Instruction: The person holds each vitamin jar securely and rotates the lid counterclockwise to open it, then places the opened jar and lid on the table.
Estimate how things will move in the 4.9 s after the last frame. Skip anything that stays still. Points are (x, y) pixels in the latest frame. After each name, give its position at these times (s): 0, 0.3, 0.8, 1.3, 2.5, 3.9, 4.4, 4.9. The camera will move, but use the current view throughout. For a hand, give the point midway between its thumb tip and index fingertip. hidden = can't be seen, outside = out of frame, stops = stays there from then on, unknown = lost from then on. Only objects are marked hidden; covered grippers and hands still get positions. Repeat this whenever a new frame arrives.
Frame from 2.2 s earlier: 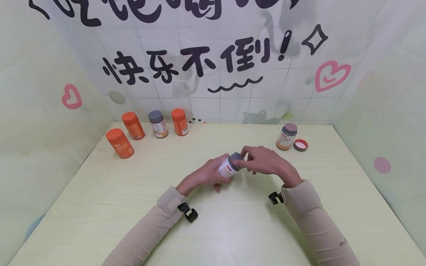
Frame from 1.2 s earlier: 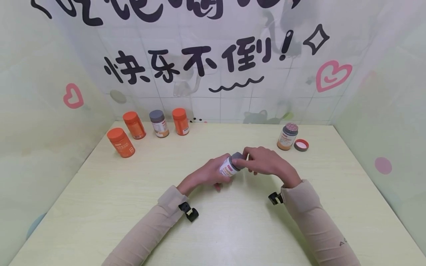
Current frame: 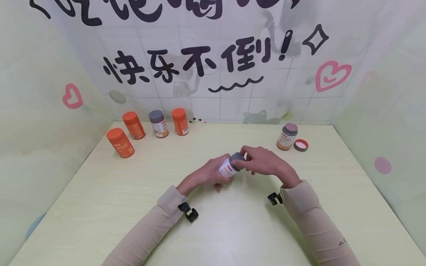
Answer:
gray vitamin jar with white label: (228, 168) (228, 169) (228, 168) (228, 168) (228, 168) (227, 167) (228, 166) (225, 157)
gray lid with red inner rim: (238, 160) (238, 160) (238, 160) (238, 159) (238, 159) (239, 159) (243, 156) (247, 153)
left hand: (227, 173) (226, 173) (226, 174) (226, 173) (226, 173) (226, 173) (225, 173) (226, 164)
right hand: (231, 162) (230, 161) (229, 161) (228, 161) (227, 161) (229, 162) (234, 159) (237, 154)

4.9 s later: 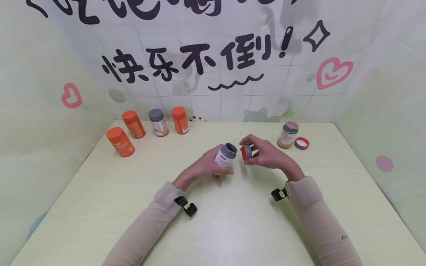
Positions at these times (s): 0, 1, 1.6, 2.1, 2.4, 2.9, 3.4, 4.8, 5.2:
gray vitamin jar with white label: (225, 156) (235, 135) stops
gray lid with red inner rim: (247, 152) (254, 148) (256, 145) stops
left hand: (226, 162) (232, 135) (232, 136) (231, 138) (229, 140) (226, 141) (213, 143) (130, 118) (109, 125)
right hand: (237, 153) (244, 148) (246, 145) (245, 142) (246, 142) (247, 140) (245, 144) (224, 169) (223, 170)

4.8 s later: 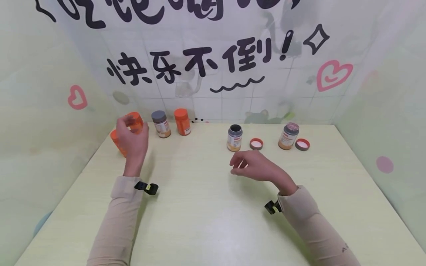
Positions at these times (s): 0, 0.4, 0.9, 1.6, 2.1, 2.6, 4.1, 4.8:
orange vitamin jar with orange lid: (118, 141) (118, 141) (124, 141) (134, 137) (158, 139) (185, 144) (231, 169) (231, 170)
left hand: (134, 120) (113, 126) (122, 137) (133, 133) (157, 137) (184, 143) (233, 173) (230, 174)

